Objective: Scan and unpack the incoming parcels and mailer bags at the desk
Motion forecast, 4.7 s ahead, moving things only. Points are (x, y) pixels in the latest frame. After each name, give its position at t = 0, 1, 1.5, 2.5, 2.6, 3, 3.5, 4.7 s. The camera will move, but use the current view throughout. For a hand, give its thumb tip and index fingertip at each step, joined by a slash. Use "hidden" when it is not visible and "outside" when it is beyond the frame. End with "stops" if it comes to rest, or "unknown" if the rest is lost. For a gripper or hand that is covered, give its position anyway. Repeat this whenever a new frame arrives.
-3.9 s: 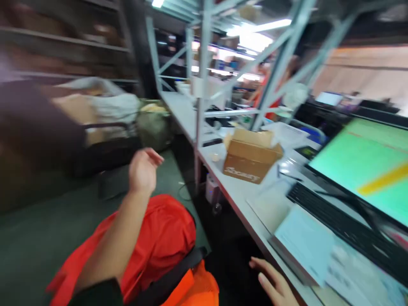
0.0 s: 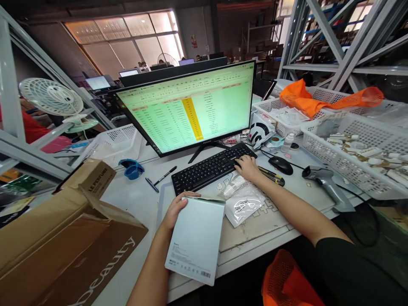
pale blue product box: (196, 238) (198, 226) (194, 211) (196, 214) (202, 219) (305, 226) hidden hidden
clear bag of small white bottles: (233, 185) (233, 185) (233, 185) (233, 185) (233, 185) (233, 185) (233, 185) (220, 186)
left hand: (188, 197)/(195, 197) (176, 199)/(184, 197) (163, 205)/(167, 197) (177, 215)/(175, 200) (173, 216)/(174, 200) unknown
right hand: (235, 165)/(235, 161) (237, 166)/(235, 163) (237, 166)/(235, 162) (233, 162)/(231, 157) (226, 185)/(221, 163) (320, 258)/(309, 202) unknown

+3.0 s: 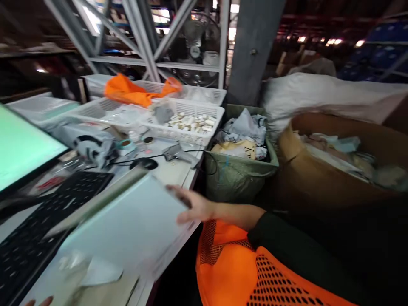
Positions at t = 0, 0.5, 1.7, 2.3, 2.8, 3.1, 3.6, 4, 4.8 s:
gray barcode scanner: (178, 154) (178, 154) (178, 154) (178, 154) (178, 154) (178, 154) (178, 154) (183, 157) (154, 212)
glossy white pouch with black characters: (123, 246) (123, 246) (123, 246) (127, 231) (122, 234) (116, 240) (111, 269) stops
white sachet with fine print: hidden hidden hidden hidden hidden hidden outside (62, 276) (90, 260)
clear bag of small white bottles: (91, 243) (91, 243) (43, 278) outside stops
right hand: (171, 231)/(161, 189) (292, 142)/(287, 140) (135, 171)/(133, 160) (136, 169)/(134, 164) (84, 217)/(77, 212) (83, 219)/(78, 213) (106, 198)/(100, 192) (190, 160)/(194, 155) (159, 226)/(156, 212)

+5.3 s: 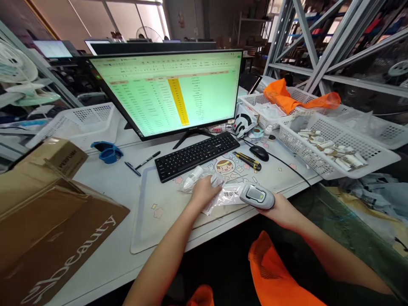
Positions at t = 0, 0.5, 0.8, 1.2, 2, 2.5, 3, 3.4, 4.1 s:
gray barcode scanner: (258, 196) (292, 165) (295, 164) stops
glossy white pouch with black characters: (228, 196) (229, 201) (237, 194) (237, 194) (237, 194) (237, 194) (237, 195) (237, 188) (212, 178)
white sachet with fine print: (217, 180) (224, 188) hidden hidden hidden hidden (233, 195) (231, 189) (207, 170)
left hand: (221, 187)/(216, 186) (228, 196)/(223, 174) (232, 202)/(229, 186) (232, 205)/(230, 186) (229, 204)/(229, 186) (229, 203)/(229, 186) (230, 206)/(231, 191) (231, 197)/(223, 194) (209, 169)/(206, 168)
right hand: (256, 210)/(251, 197) (289, 159)/(294, 160) (251, 160)/(250, 155) (219, 154)/(220, 151) (219, 154)/(222, 148) (220, 152)/(224, 150) (203, 149)/(207, 146) (218, 158)/(219, 153) (219, 158)/(220, 149)

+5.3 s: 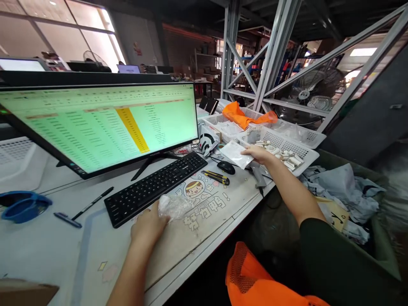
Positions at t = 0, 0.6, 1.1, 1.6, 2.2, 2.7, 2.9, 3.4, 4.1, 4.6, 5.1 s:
clear bag of small white bottles: (173, 206) (185, 200) (261, 129) hidden hidden hidden hidden hidden hidden hidden hidden
yellow and black utility knife: (217, 177) (217, 177) (217, 177) (217, 178) (209, 187) stops
right hand: (240, 143)/(243, 144) (183, 199)/(182, 189) (267, 124)/(262, 129) (211, 165)/(210, 163) (214, 181)/(214, 174) (222, 169)/(221, 162) stops

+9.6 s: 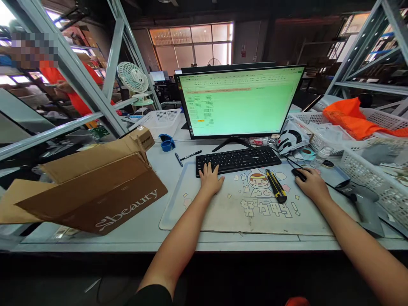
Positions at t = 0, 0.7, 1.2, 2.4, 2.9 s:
right hand: (297, 176)/(296, 169) (298, 175)/(297, 167) (300, 174)/(300, 167) (262, 163)/(261, 161) (246, 155)/(246, 148)

